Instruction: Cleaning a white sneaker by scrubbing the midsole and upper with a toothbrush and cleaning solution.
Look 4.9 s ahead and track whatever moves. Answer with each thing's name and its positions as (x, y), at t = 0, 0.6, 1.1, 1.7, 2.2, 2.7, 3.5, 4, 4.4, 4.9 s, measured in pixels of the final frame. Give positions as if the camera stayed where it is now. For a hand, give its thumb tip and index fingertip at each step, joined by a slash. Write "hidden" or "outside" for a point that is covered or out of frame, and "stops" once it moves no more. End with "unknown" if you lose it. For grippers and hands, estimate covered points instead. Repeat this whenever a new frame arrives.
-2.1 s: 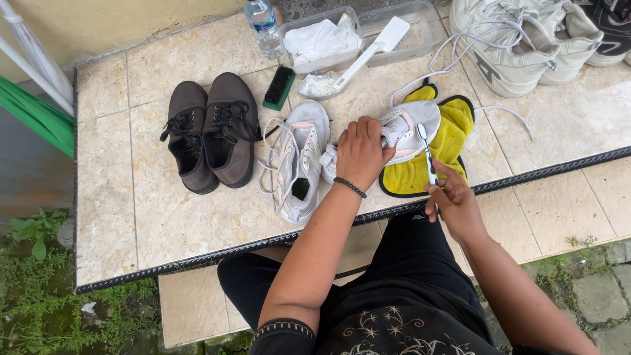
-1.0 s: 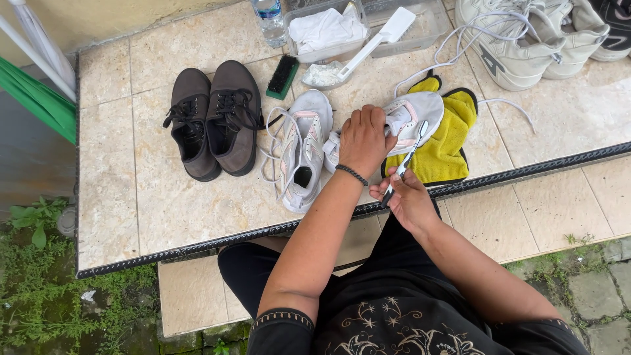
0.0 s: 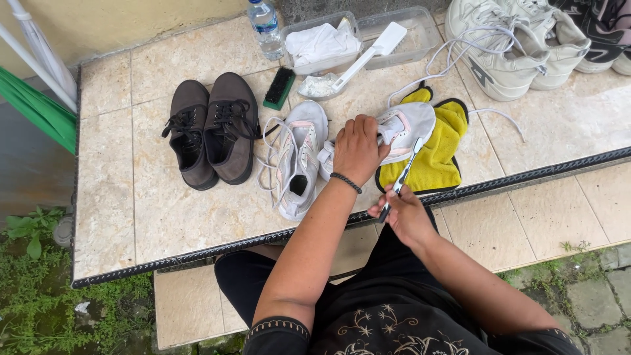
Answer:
white and black toothbrush: (403, 177) (405, 169) (392, 187) (418, 151) (412, 165) (415, 163) (423, 140) (421, 132) (441, 128) (436, 123)
right hand: (390, 191)/(386, 188) (397, 183)/(387, 179) (384, 200)/(376, 198) (418, 163)/(413, 160) (412, 179)/(412, 176) (416, 177)/(418, 163) (427, 160)/(429, 139) (429, 148)/(427, 130) (449, 145)/(447, 127) (445, 140)/(441, 124)

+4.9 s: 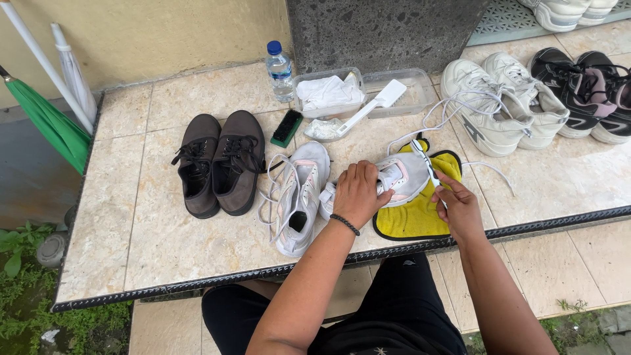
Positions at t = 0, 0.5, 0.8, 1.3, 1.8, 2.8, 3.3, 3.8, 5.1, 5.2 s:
white and black toothbrush: (432, 173) (432, 170) (431, 173) (436, 184) (436, 188) (489, 128) (389, 138) (425, 110) (490, 98) (484, 100)
white sneaker with pink trim: (382, 183) (382, 182) (381, 183) (382, 183) (382, 185) (374, 190) (374, 194) (374, 192) stops
yellow cloth with black edging: (423, 197) (423, 197) (423, 197) (423, 197) (423, 197) (428, 199) (417, 211) (416, 201) (426, 185) (422, 185)
left hand: (388, 191)/(374, 176) (388, 191)/(374, 175) (388, 190)/(375, 175) (388, 190)/(374, 175) (387, 191)/(373, 176) (383, 201)/(371, 180) (376, 197)/(374, 181) (374, 195)/(372, 181) stops
right hand: (440, 190)/(436, 174) (446, 189)/(441, 171) (442, 193)/(437, 176) (449, 205)/(444, 189) (447, 209)/(444, 193) (451, 163)/(465, 164) (399, 167)/(400, 168) (411, 149)/(416, 146) (448, 130)/(466, 131) (442, 134)/(461, 134)

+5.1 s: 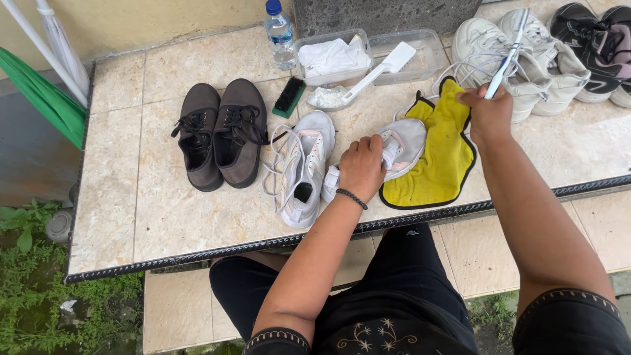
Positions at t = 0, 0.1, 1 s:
white and black toothbrush: (507, 58) (501, 60) (421, 94)
yellow cloth with black edging: (437, 151) (433, 151) (420, 167)
right hand: (459, 95)/(478, 95) (453, 99)/(473, 98) (408, 134)/(422, 130)

